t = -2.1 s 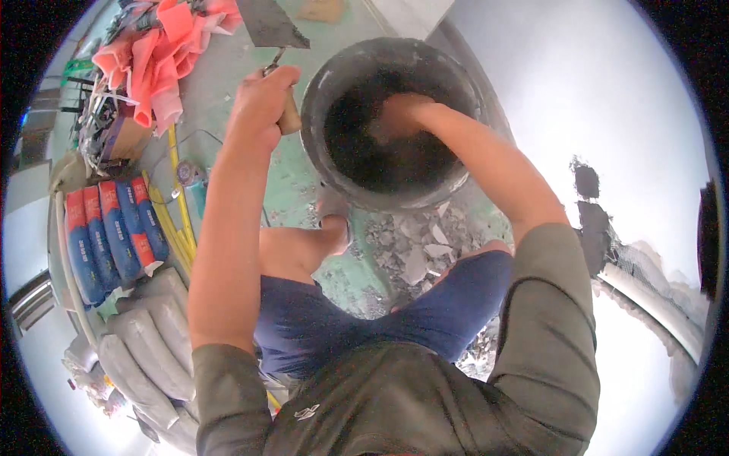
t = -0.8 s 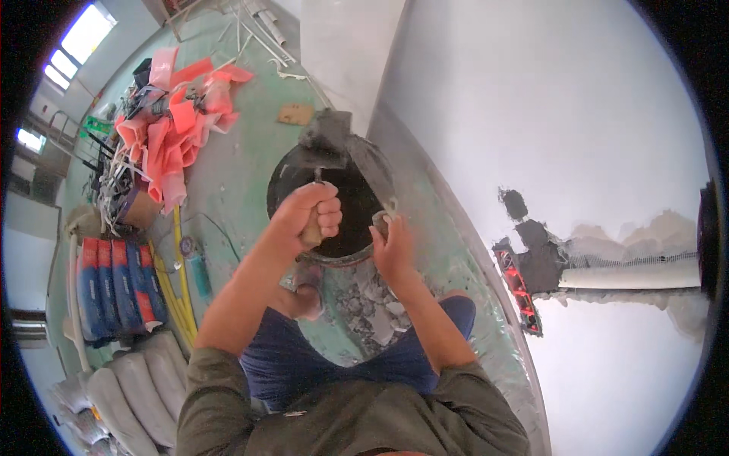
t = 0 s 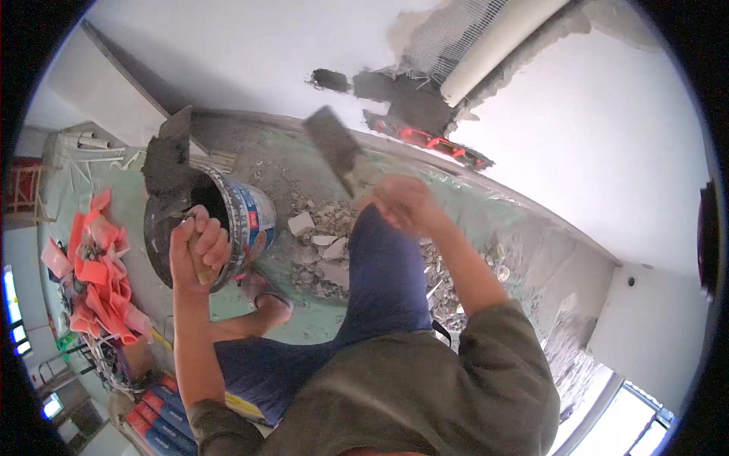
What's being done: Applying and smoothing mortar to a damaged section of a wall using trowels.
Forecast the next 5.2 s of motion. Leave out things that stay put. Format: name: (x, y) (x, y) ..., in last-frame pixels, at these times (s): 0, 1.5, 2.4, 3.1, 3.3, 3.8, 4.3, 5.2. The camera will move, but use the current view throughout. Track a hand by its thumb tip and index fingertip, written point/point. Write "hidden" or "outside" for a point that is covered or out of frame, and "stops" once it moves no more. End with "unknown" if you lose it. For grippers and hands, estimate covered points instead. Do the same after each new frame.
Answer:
wide trowel with wooden handle: (174, 194) (429, 148) (432, 148) (428, 145) (434, 145) (436, 141) (439, 143) (442, 143)
long narrow trowel with grey handle: (342, 157) (476, 176) (476, 171) (472, 152) (470, 162) (484, 146) (483, 142) (486, 154)
left hand: (193, 217)/(201, 227) (455, 163)/(449, 162) (454, 171)/(454, 167) (455, 171)/(450, 170) (457, 169)/(454, 169) (459, 168)/(449, 164) (459, 169)/(448, 162) (451, 169)/(442, 163)
right hand: (387, 185)/(378, 194) (485, 204)/(491, 194) (480, 199)/(487, 188) (479, 189)/(486, 180) (479, 193)/(487, 181) (488, 187)/(498, 178) (491, 176)/(498, 165) (491, 190)/(500, 179)

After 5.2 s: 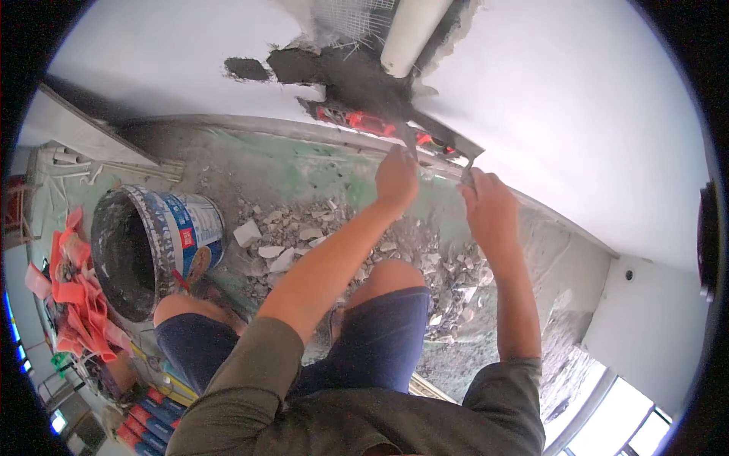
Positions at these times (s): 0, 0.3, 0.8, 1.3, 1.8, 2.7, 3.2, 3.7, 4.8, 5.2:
wide trowel with wooden handle: (401, 128) (391, 122) (300, 149) (150, 218) (126, 240) (123, 237) (118, 246) stops
long narrow trowel with grey handle: (453, 139) (440, 112) (450, 150) (432, 131) (429, 125) (456, 117) (436, 111) (421, 129) (447, 107) (458, 118)
left hand: (413, 159)/(402, 153) (400, 160)/(386, 152) (328, 193)/(321, 190) (199, 247)/(198, 247) (174, 262)/(174, 262) (174, 260)/(172, 261) (164, 270)/(163, 266) (161, 271)/(159, 267) (167, 265)/(167, 264) (166, 266)/(166, 264)
right hand: (461, 186)/(474, 171) (450, 157)/(462, 146) (459, 194)/(470, 183) (455, 161)/(456, 154) (451, 161)/(456, 146) (466, 167)/(478, 158) (445, 150)/(457, 141) (434, 167)/(446, 154) (463, 151)/(474, 134) (470, 167)/(482, 168)

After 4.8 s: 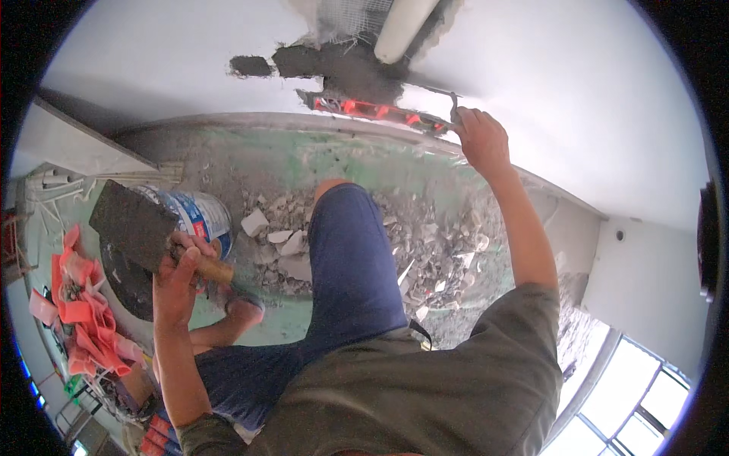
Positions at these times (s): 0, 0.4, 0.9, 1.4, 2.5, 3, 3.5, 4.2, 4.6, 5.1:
wide trowel with wooden handle: (146, 234) (143, 235) (143, 238) (146, 237) (151, 236) (153, 235) (132, 267) (147, 254) (120, 260) (109, 266)
long narrow trowel with grey handle: (435, 89) (446, 97) (420, 103) (435, 124) (444, 124) (433, 120) (450, 146) (264, 142) (140, 211) (148, 229)
left hand: (193, 251)/(192, 251) (194, 251)/(191, 251) (190, 253)/(189, 253) (194, 256)/(192, 254) (194, 254)/(193, 253) (196, 254)/(195, 250) (154, 295)/(160, 279) (147, 293)/(139, 280) (126, 290)/(117, 282) (121, 286)/(110, 283)
right hand: (453, 126)/(461, 111) (460, 139)/(470, 140) (430, 135)/(440, 130) (444, 157)/(453, 149) (451, 159)/(460, 152) (435, 145)/(443, 138) (463, 179)/(469, 174) (322, 180)/(322, 155) (168, 225)/(168, 202) (162, 226)/(163, 220)

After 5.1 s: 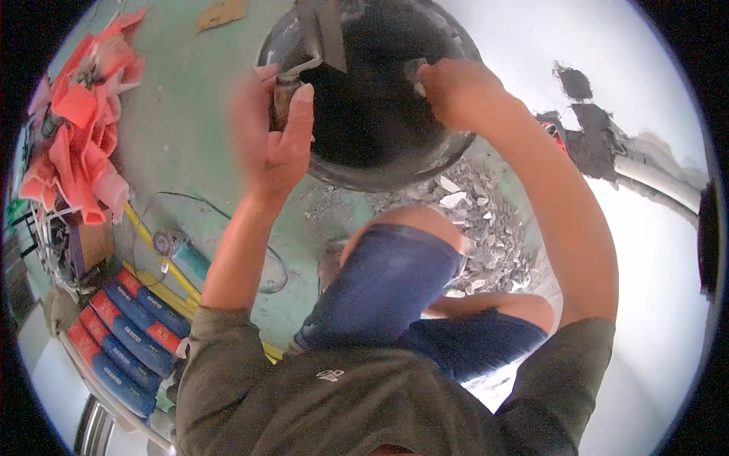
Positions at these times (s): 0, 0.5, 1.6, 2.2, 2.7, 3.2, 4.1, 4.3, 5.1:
wide trowel with wooden handle: (317, 48) outside outside outside outside outside outside (464, 6) (491, 32)
long narrow trowel with grey handle: (399, 71) (521, 85) (571, 102) (578, 189) (572, 267) (574, 201) (568, 142) (574, 154) hidden
mortar bucket with blue label: (370, 91) (370, 91) (444, 48) (450, 44) (455, 43) (445, 43) (470, 57) (495, 93) (500, 130)
left hand: (305, 90)/(274, 70) outside outside outside outside (387, 10)/(374, 13) (417, 31)/(402, 19) (466, 60)/(449, 37) (488, 128)/(466, 111)
right hand: (448, 96)/(442, 88) (526, 144)/(538, 138) (528, 106)/(532, 115) (556, 218)/(559, 218) (562, 289)/(557, 297) (571, 240)/(570, 237) (570, 193)/(573, 176) (572, 200)/(575, 185) (444, 121)/(441, 118)

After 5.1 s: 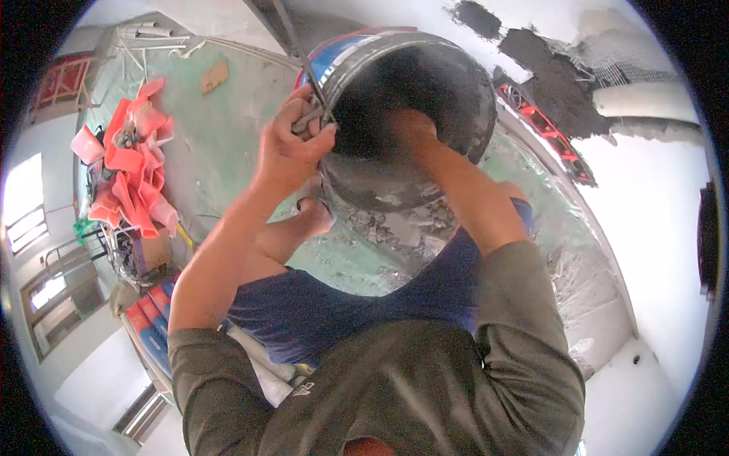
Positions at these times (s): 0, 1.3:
wide trowel with wooden handle: (292, 46) (266, 51)
mortar bucket with blue label: (399, 116) (387, 95)
left hand: (330, 128)/(315, 120) (302, 95)/(289, 80)
right hand: (395, 122)/(398, 119) (387, 151)/(390, 143)

